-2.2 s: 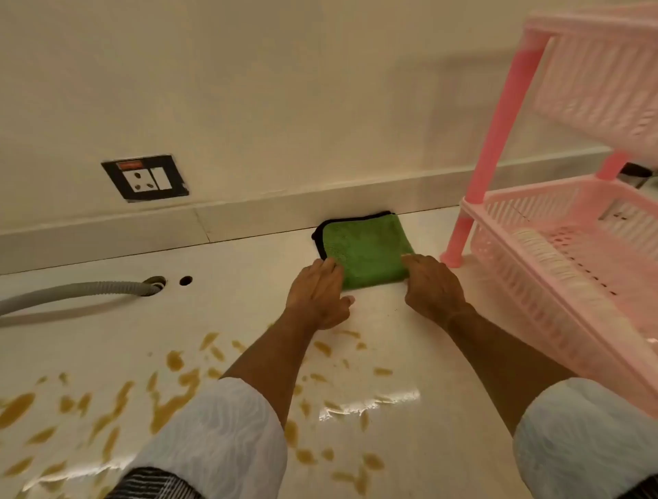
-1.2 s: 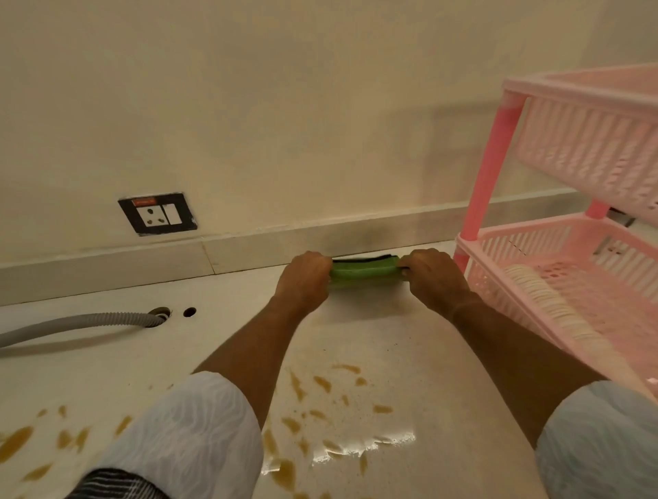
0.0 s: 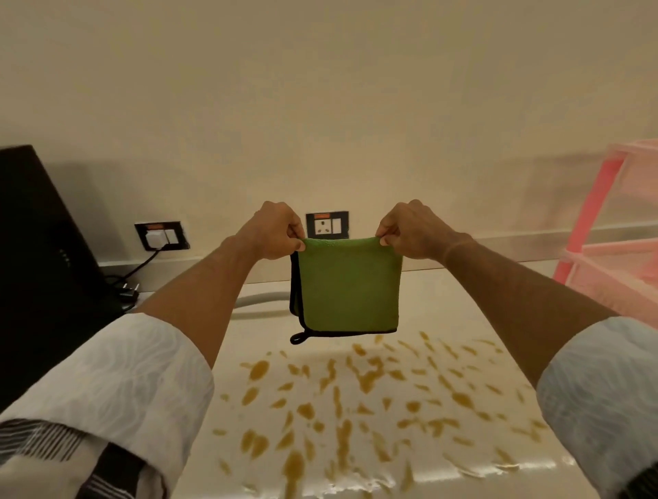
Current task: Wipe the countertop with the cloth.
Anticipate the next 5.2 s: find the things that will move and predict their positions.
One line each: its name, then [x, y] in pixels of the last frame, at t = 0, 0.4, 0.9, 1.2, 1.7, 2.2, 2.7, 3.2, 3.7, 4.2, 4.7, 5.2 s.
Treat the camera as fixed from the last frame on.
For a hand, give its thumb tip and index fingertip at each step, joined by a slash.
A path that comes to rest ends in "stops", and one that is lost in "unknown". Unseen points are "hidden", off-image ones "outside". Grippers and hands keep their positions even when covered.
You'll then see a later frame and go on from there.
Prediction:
green cloth with black trim: [347, 287] [273, 297] [266, 371] [268, 390] [276, 387] [274, 397] [278, 452] [293, 471] [320, 393] [373, 394] [364, 378] [373, 352]
left hand: [299, 248]/[299, 242] [227, 264]/[230, 262] [220, 407]/[223, 397] [228, 383]/[230, 370] [200, 386]/[202, 356] [198, 387]/[202, 356] [201, 387]/[202, 356] [201, 387]/[202, 357] [203, 388]/[203, 358] [256, 380]/[248, 342] [291, 389]/[283, 353] [291, 388]/[282, 353]
right hand: [387, 237]/[378, 236] [312, 258]/[306, 259] [303, 387]/[306, 383] [274, 368]/[290, 366] [232, 387]/[245, 351] [228, 401]/[241, 363] [229, 450]/[243, 402] [232, 497]/[242, 434] [271, 400]/[290, 361] [333, 376]/[356, 347] [318, 381]/[326, 344] [339, 330]/[350, 312]

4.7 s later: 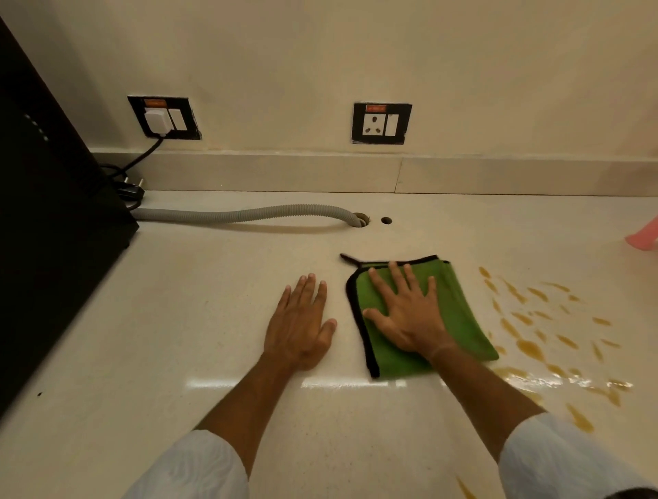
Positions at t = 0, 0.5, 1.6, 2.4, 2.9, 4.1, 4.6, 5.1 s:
green cloth with black trim: [419, 315] [425, 285] [481, 419] [446, 353] [460, 304] [495, 362] [505, 331] [517, 349]
left hand: [333, 318]/[323, 277] [334, 317]/[322, 277] [332, 318]/[322, 279] [333, 319]/[322, 280] [382, 314]/[364, 272] [407, 320]/[387, 281] [403, 319]/[387, 281] [401, 319]/[386, 282]
right hand: [365, 313]/[373, 271] [387, 256]/[400, 236] [414, 374]/[426, 331] [396, 342]/[401, 301] [415, 295]/[412, 262] [457, 349]/[459, 302] [474, 325]/[477, 286] [482, 336]/[485, 295]

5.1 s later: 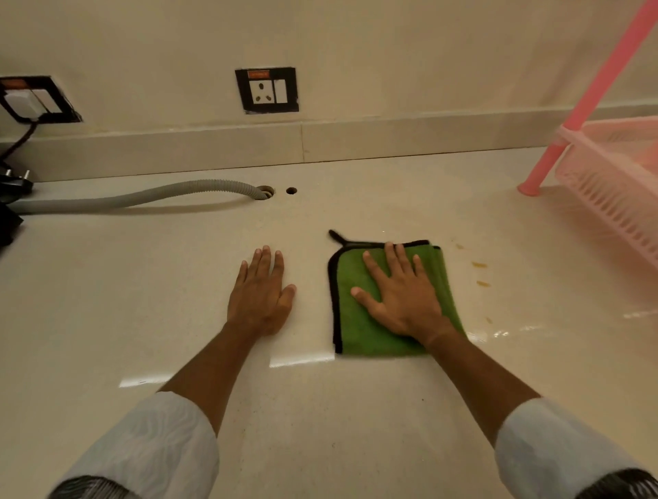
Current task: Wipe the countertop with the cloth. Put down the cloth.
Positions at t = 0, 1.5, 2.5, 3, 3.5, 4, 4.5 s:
green cloth with black trim: [393, 298] [433, 298] [392, 249] [395, 285] [392, 286] [397, 287] [414, 273]
left hand: [290, 284]/[276, 250] [331, 291]/[318, 253] [331, 289]/[319, 250] [328, 287]/[316, 249] [364, 307]/[350, 264] [361, 332]/[359, 318] [360, 295]/[358, 297]
right hand: [357, 290]/[369, 252] [402, 292]/[418, 253] [369, 243]/[378, 213] [365, 269]/[379, 233] [396, 291]/[410, 254] [457, 327]/[440, 316] [464, 301]/[451, 294]

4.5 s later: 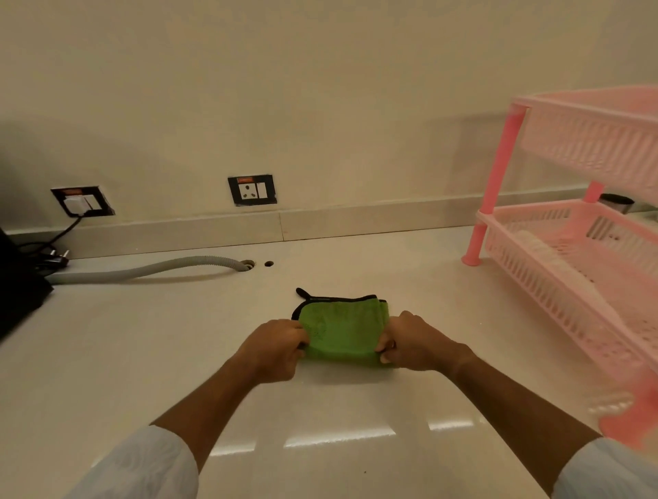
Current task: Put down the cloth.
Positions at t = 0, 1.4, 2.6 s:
green cloth with black trim: [344, 329] [410, 209] [411, 264]
left hand: [297, 347]/[297, 350] [379, 192]/[381, 193] [407, 277]/[396, 252]
right hand: [386, 353]/[377, 348] [452, 189]/[445, 185] [408, 274]/[418, 252]

